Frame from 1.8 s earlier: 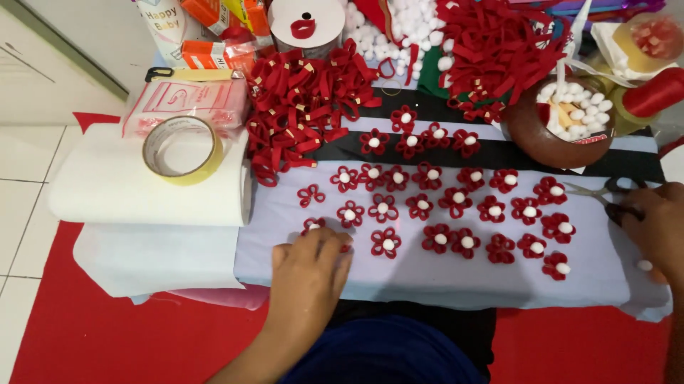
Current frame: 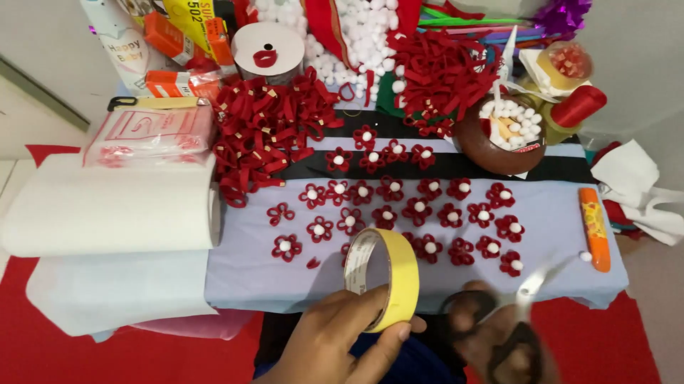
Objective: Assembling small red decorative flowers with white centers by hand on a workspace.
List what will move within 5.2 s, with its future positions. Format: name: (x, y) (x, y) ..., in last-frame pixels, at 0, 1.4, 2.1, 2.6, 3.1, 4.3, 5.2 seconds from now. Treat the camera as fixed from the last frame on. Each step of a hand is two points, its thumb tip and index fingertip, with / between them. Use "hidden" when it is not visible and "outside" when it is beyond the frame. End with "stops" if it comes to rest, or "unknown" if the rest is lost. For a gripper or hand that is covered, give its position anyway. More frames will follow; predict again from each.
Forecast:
black-handled scissors: (519, 304) (507, 334) (506, 314) (504, 298) (498, 302) (479, 318) (434, 353)
yellow tape roll: (381, 279) (382, 304) (375, 299) (394, 321) (384, 322) (382, 333) (384, 333)
left hand: (404, 326)/(412, 305) (420, 338)/(424, 320) (411, 334)/(407, 316) (412, 340)/(414, 305) (407, 333)/(407, 321) (408, 331)/(406, 329) (407, 330)/(402, 329)
right hand: (490, 280)/(503, 294) (433, 321)/(434, 304) (441, 326)/(446, 318) (438, 318)/(443, 314) (436, 320)/(438, 311) (420, 325)/(426, 318) outside/(424, 374)

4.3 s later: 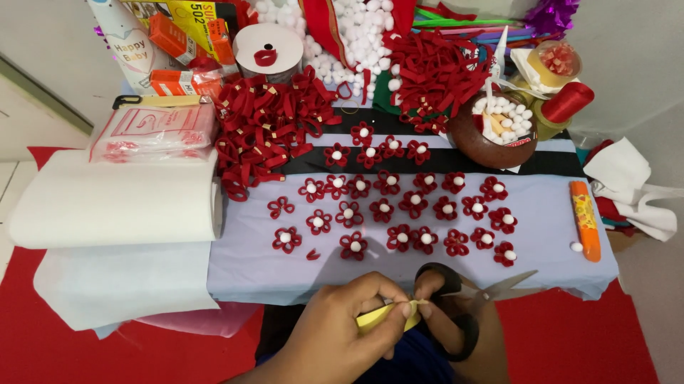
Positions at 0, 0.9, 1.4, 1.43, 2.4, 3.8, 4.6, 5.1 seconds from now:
black-handled scissors: (474, 299) (433, 335) (432, 333) (432, 333) (430, 330) (429, 326) (441, 326) (440, 312)
yellow tape roll: (383, 313) (384, 312) (384, 313) (384, 313) (384, 315) (386, 317) (382, 316) (203, 223)
left hand: (407, 309)/(405, 308) (406, 308)/(401, 307) (408, 312)/(404, 312) (408, 311)/(404, 311) (408, 314)/(404, 305) (410, 315)/(408, 307) (402, 314)/(399, 304) (232, 243)/(206, 195)
right hand: (419, 307)/(425, 300) (420, 379)/(423, 357) (422, 373)/(424, 358) (421, 373)/(424, 358) (425, 374)/(422, 360) (431, 370)/(425, 361) (435, 372)/(439, 366) (433, 350)/(413, 326)

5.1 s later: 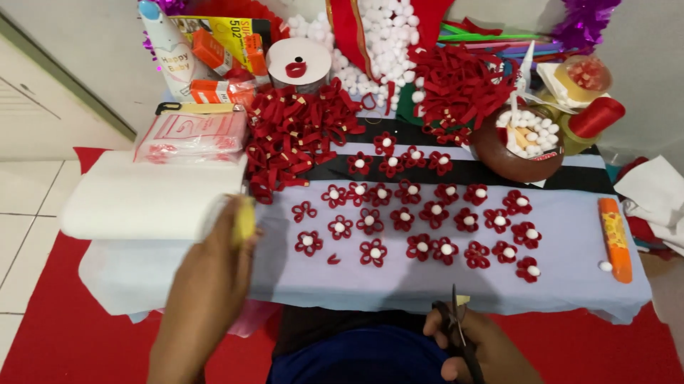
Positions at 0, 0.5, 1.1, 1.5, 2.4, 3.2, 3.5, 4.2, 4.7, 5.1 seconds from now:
black-handled scissors: (455, 322) (439, 322) (423, 314) (417, 322) (577, 236) (569, 235) stops
yellow tape roll: (231, 222) (168, 195) stops
small red ribbon piece: (333, 260) (333, 260) (333, 260) (333, 260) (333, 260) hidden hidden (418, 330) (424, 326) (423, 321)
small yellow tape piece: (462, 300) (436, 297) (396, 301) (396, 289) (287, 201) (340, 250) (335, 248) (405, 327) (413, 328) (414, 316)
left hand: (256, 242)/(235, 196) (205, 203)/(175, 165) (393, 300)/(391, 289) (391, 287)/(387, 284) (287, 233)/(282, 207) (325, 264)/(334, 250) (325, 261)/(327, 256) (410, 333)/(398, 315) (419, 328)/(408, 318) (413, 321)/(411, 309)
right hand: (447, 359)/(428, 335) (416, 359)/(425, 333) (409, 348)/(448, 320) (409, 364)/(447, 331) (577, 249)/(598, 253) (577, 254)/(591, 247) (574, 250)/(587, 246) (428, 325)/(411, 317) (427, 318)/(423, 318) (430, 319)/(425, 313)

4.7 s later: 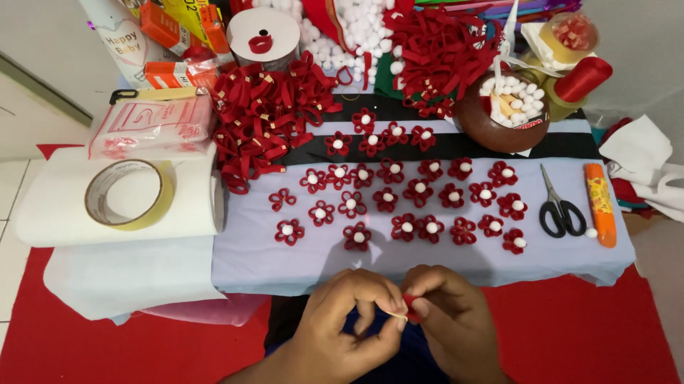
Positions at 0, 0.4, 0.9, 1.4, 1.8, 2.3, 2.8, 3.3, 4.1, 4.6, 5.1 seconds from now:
small red ribbon piece: (411, 308) (411, 303) (413, 299) (415, 294) (412, 293) (413, 289) (411, 287) (412, 288) (412, 288) (410, 288) (405, 284)
small yellow tape piece: (398, 316) (399, 302) (395, 273) (402, 271) (398, 267) (400, 266) (393, 263) (396, 268) (394, 261) (399, 267) (397, 258)
left hand: (405, 314)/(392, 306) (399, 307)/(395, 295) (402, 307)/(386, 275) (407, 302)/(391, 269) (400, 296)/(389, 266) (406, 295)/(392, 267) (405, 292)/(389, 267) (405, 293)/(391, 271) (406, 293)/(392, 265) (406, 295)/(392, 266) (400, 292)/(390, 264)
right hand: (414, 301)/(410, 301) (417, 302)/(412, 296) (416, 307)/(417, 297) (418, 299)/(417, 292) (414, 301)/(412, 293) (422, 292)/(411, 294) (414, 294)/(411, 289) (415, 292)/(411, 290) (417, 292)/(410, 290) (418, 284)/(416, 260) (446, 283)/(455, 269)

